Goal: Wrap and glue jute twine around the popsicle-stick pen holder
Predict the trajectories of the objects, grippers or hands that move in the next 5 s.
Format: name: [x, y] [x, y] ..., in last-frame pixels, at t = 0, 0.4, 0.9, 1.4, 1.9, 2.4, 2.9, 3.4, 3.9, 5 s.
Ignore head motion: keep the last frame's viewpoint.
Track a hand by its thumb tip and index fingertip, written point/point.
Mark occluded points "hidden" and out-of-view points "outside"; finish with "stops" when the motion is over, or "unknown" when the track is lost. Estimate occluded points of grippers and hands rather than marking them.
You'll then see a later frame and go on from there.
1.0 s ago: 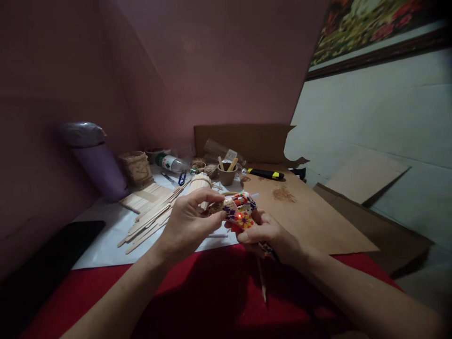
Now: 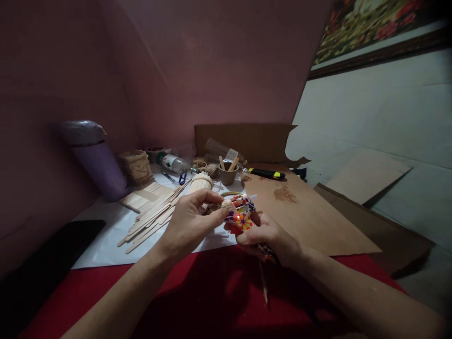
floral-patterned hot glue gun: [239, 214] [238, 214] [238, 214] [238, 214] [238, 214] [238, 214] [241, 206] [240, 207] [241, 206] [243, 205]
left hand: [232, 209]/[227, 205] [231, 211]/[227, 205] [228, 211]/[227, 207] [227, 213]/[225, 206] [225, 212]/[227, 209] [224, 211]/[226, 209] [217, 199]/[223, 191] [221, 205]/[225, 212] [219, 202]/[221, 209] [220, 205]/[229, 211]
right hand: [240, 241]/[245, 233] [239, 241]/[244, 234] [240, 240]/[242, 230] [239, 240]/[237, 229] [239, 241]/[237, 230] [240, 242]/[237, 232] [243, 232]/[241, 229] [241, 234]/[242, 228] [242, 234]/[237, 228] [240, 230]/[249, 233]

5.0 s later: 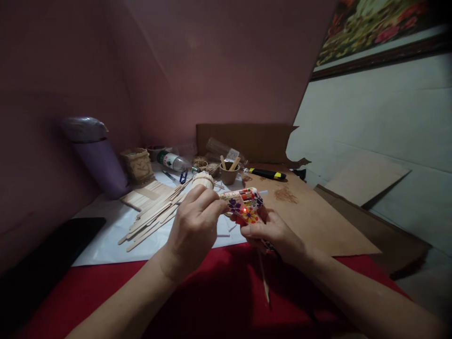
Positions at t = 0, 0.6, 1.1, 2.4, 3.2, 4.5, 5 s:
floral-patterned hot glue gun: [244, 205] [249, 199] [248, 201] [253, 197] [245, 207] [252, 200] [247, 207]
left hand: [222, 204]/[231, 211] [216, 199]/[221, 207] [222, 200]/[233, 203] [217, 202]/[221, 207] [224, 208]/[230, 211] [221, 197]/[223, 194] [232, 203]/[224, 207]
right hand: [241, 230]/[250, 233] [247, 220]/[256, 226] [245, 224]/[255, 229] [247, 220]/[256, 225] [240, 232]/[252, 241] [245, 220]/[247, 223] [245, 227]/[253, 233]

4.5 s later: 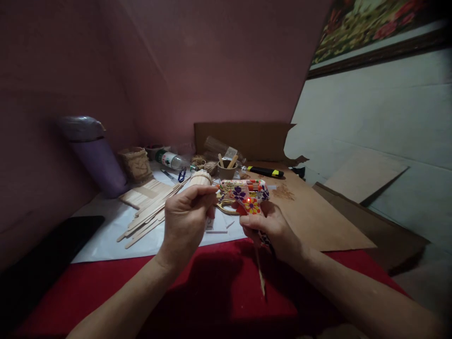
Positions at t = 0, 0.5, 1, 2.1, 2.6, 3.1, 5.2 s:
floral-patterned hot glue gun: [248, 196] [244, 203] [245, 204] [268, 182] [260, 185] [263, 194] [259, 193]
left hand: [217, 194]/[220, 191] [228, 199]/[221, 204] [224, 198]/[218, 206] [198, 180]/[199, 183] [212, 158]/[209, 150] [264, 176]/[270, 166] [183, 178]/[181, 187]
right hand: [242, 216]/[243, 219] [242, 223]/[249, 229] [244, 226]/[250, 232] [257, 197]/[256, 193] [248, 196]/[249, 198] [242, 201]/[241, 204] [247, 203]/[246, 210]

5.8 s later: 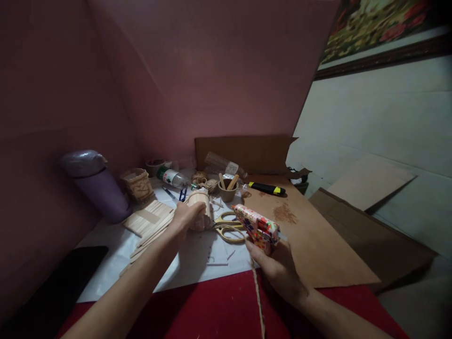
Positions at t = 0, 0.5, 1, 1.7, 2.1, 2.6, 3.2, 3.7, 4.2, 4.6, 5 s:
floral-patterned hot glue gun: [258, 229] [267, 221] [267, 216] [247, 237] stops
popsicle-stick pen holder: [201, 210] [221, 221] [223, 227] [200, 212] [201, 214] [203, 215] stops
left hand: [205, 203]/[196, 205] [223, 218]/[229, 218] [218, 222]/[234, 220] [203, 209]/[208, 203] [204, 210]/[208, 201] [204, 210]/[212, 203] [202, 209]/[211, 205] [200, 208]/[212, 205] stops
right hand: [247, 242]/[247, 249] [253, 236]/[244, 227] [256, 231]/[247, 230] [242, 254]/[233, 246] [241, 253]/[234, 250] [240, 254]/[238, 256] stops

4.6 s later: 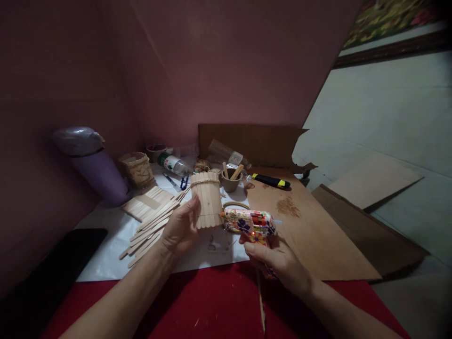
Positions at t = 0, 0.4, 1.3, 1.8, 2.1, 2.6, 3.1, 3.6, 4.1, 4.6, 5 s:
left hand: [201, 194]/[213, 193] [200, 193]/[213, 192] [205, 198]/[217, 195] [204, 197]/[214, 191] [204, 198]/[215, 193] [204, 198]/[213, 192] [203, 197]/[214, 193] [205, 198]/[214, 192] [205, 197]/[215, 192] [207, 197]/[212, 194] [210, 198]/[213, 194]
right hand: [245, 242]/[244, 247] [246, 243]/[243, 247] [246, 246]/[245, 251] [245, 246]/[245, 249] [245, 246]/[253, 258] [244, 247]/[254, 257] [246, 246]/[255, 257] [247, 245]/[244, 247] [254, 244]/[245, 241] [244, 244]/[238, 248] [243, 243]/[231, 225]

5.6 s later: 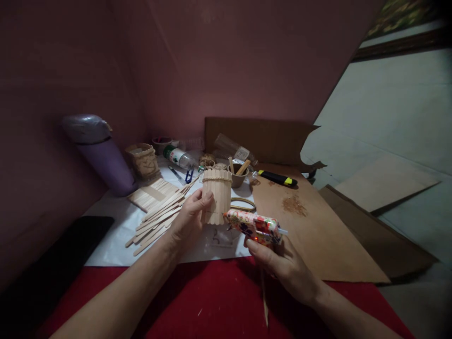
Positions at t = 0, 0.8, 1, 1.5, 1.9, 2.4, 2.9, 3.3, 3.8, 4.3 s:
floral-patterned hot glue gun: [256, 229] [257, 227] [258, 227] [264, 221] [265, 219] [264, 220] [264, 218] [261, 217] [266, 211] [271, 205]
right hand: [248, 238]/[236, 222] [249, 238]/[243, 240] [250, 237]/[248, 244] [257, 232]/[250, 237] [259, 233]/[249, 236] [258, 239]/[249, 237] [258, 230]/[250, 233] [265, 219]/[247, 228] [269, 208]/[253, 217] [273, 200]/[262, 206]

